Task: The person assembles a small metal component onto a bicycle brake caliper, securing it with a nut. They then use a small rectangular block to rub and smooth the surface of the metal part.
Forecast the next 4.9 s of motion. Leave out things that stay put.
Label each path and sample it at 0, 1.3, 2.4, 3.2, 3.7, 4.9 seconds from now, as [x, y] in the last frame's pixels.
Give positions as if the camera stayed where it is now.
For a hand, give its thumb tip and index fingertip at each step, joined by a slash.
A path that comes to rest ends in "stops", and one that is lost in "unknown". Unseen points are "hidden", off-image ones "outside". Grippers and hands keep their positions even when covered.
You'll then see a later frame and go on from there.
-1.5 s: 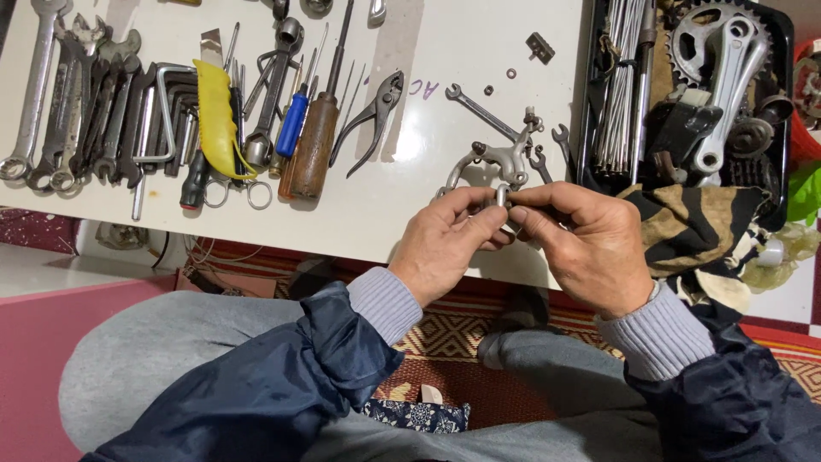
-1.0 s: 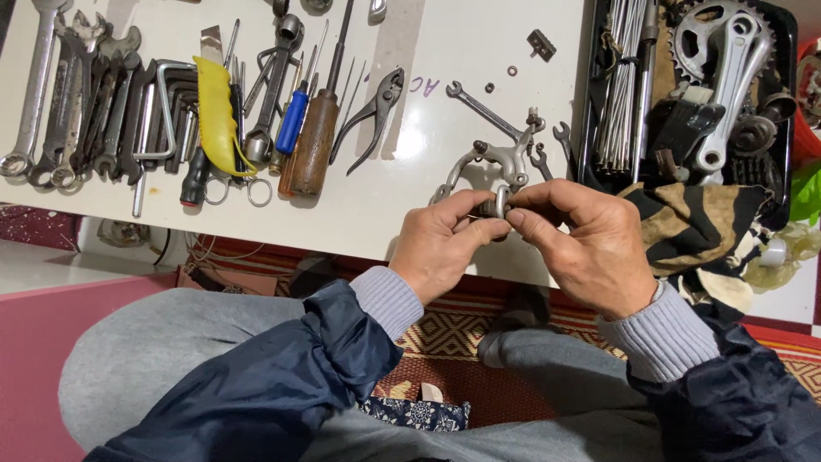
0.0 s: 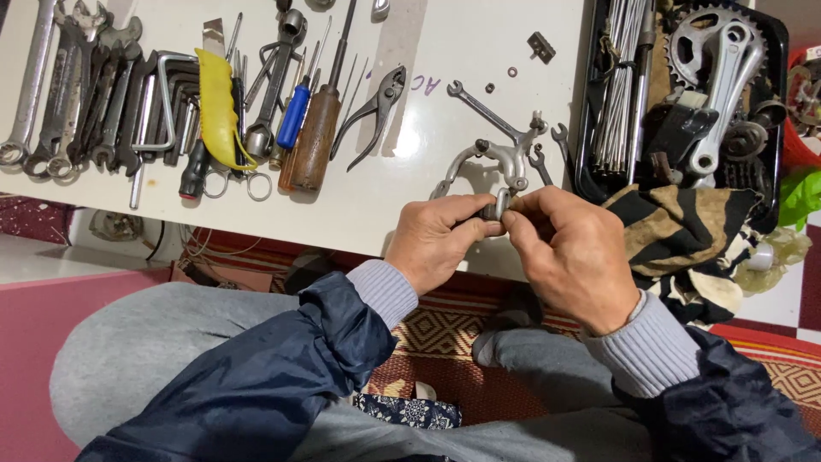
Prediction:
silver bicycle brake caliper: [502, 160] [485, 147] [479, 143] [479, 146] [481, 146] [486, 156]
left hand: [497, 222]/[501, 202] [499, 203]/[499, 191] [493, 179]/[490, 174] [487, 182]/[479, 171] [486, 180]/[478, 172] [489, 209]/[480, 193]
right hand: [513, 208]/[510, 209] [533, 204]/[530, 195] [560, 204]/[563, 194] [575, 221]/[589, 209] [568, 162]/[583, 156] [499, 143]/[514, 152]

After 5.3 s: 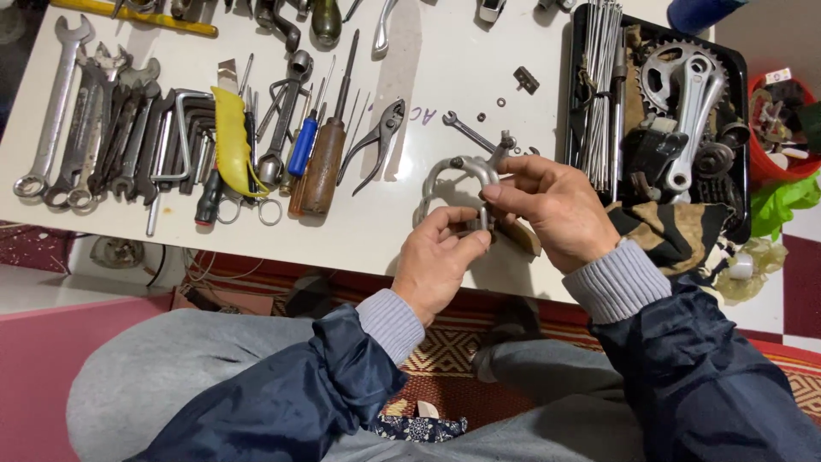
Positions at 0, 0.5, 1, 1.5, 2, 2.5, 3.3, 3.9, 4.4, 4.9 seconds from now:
silver bicycle brake caliper: [475, 173] [469, 155] [459, 188] [471, 161] [469, 172] [457, 164] [435, 145] [432, 155] stops
small dark metal nut: [481, 117] [481, 117] [481, 117] [481, 117] [481, 117] [481, 117] [481, 117] [481, 117] [481, 117] [505, 128]
left hand: [488, 236]/[475, 213] [445, 201]/[443, 195] [428, 147]/[438, 160] [485, 195]/[478, 172] [462, 195]/[467, 182] [451, 189]/[457, 179] [447, 191]/[450, 198] [474, 223]/[475, 212] [471, 299]/[471, 299] [474, 300]/[475, 309]
right hand: [484, 190]/[490, 168] [473, 183]/[478, 156] [468, 213]/[475, 190] [508, 199]/[494, 181] [479, 231]/[472, 219] [492, 216]/[491, 208] [538, 192]/[530, 183] [551, 109]/[557, 94] [529, 86]/[527, 77] [479, 109]/[481, 113]

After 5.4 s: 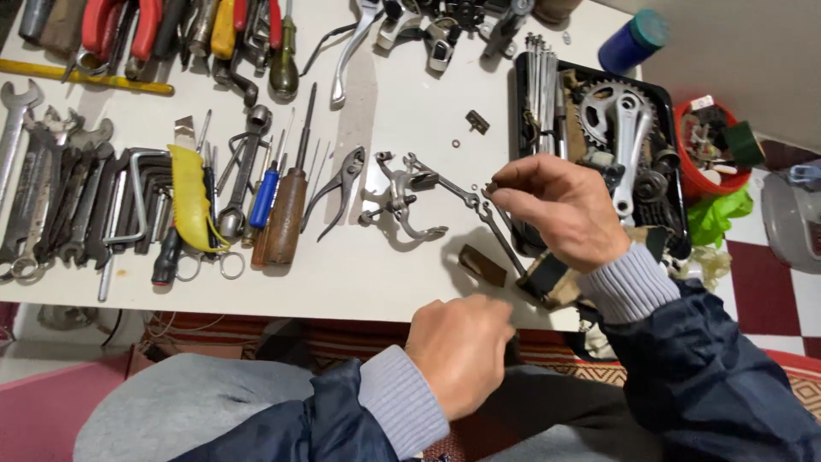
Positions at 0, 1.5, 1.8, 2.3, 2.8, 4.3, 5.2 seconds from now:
small dark metal nut: [490, 187] [550, 256] [552, 256] hidden hidden hidden hidden
left hand: [504, 330]/[493, 337] [548, 251]/[545, 261] [558, 257]/[545, 256] [485, 268]/[493, 253] [463, 276]/[468, 272] [465, 287]/[458, 281] [467, 286]/[459, 284]
right hand: [496, 198]/[493, 182] [559, 263]/[562, 244] [556, 265]/[562, 245] [533, 282]/[532, 270] [506, 279]/[501, 273] [495, 285]/[495, 286] [502, 281]/[497, 280]

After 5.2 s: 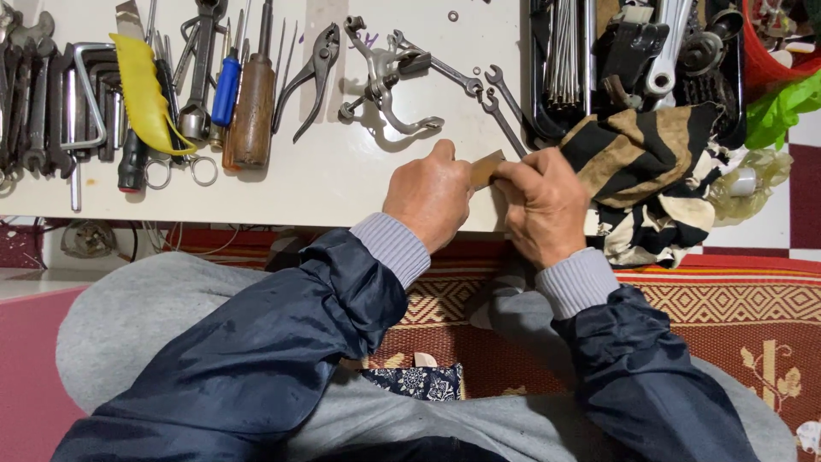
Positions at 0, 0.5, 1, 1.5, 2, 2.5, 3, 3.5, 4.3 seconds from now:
right hand: [503, 177]/[496, 175] [507, 173]/[502, 174] [493, 183]/[488, 182] [503, 174]/[507, 164] [516, 171]/[509, 164] [499, 180]/[496, 170] [496, 176]/[494, 176] [499, 177]/[502, 173] [478, 202]/[490, 166]

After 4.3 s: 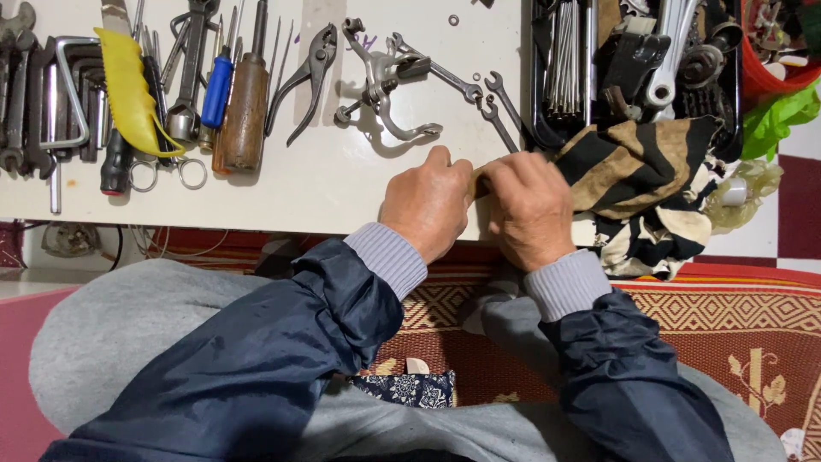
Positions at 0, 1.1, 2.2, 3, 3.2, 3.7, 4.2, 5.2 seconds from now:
small rectangular sanding block: [480, 178] [480, 178] [467, 153] [465, 188] stops
left hand: [462, 194]/[455, 190] [458, 197]/[450, 181] [435, 170]/[445, 158] [443, 199]/[439, 186] [441, 199]/[435, 190] stops
right hand: [474, 211]/[488, 174] [522, 164]/[522, 159] [496, 193]/[492, 189] [495, 185]/[491, 184] [489, 182]/[484, 185] [467, 187]/[465, 193] [484, 181]/[480, 188] [477, 181]/[476, 189]

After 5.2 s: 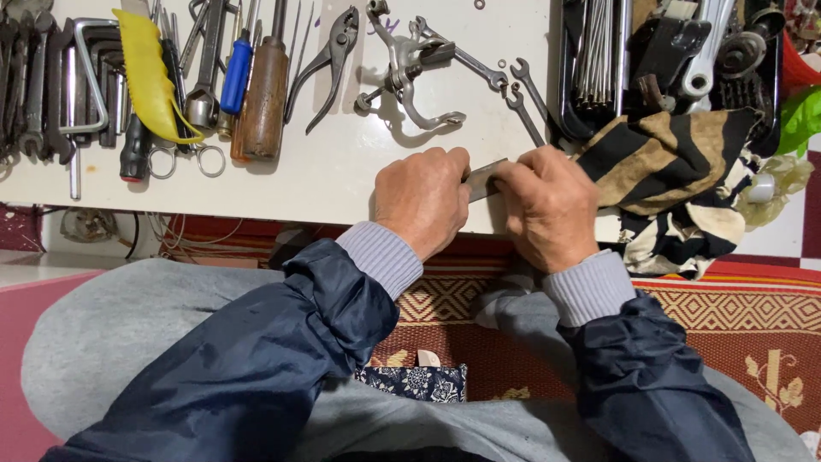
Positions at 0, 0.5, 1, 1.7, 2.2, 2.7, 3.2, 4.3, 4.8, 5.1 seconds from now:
right hand: [500, 172]/[499, 180] [534, 165]/[530, 154] [535, 172]/[523, 164] [496, 175]/[495, 177] [512, 172]/[513, 173] [490, 185]/[493, 181] [496, 176]/[490, 179] [491, 182]/[496, 176] [498, 179]/[499, 175] [496, 179]/[499, 176]

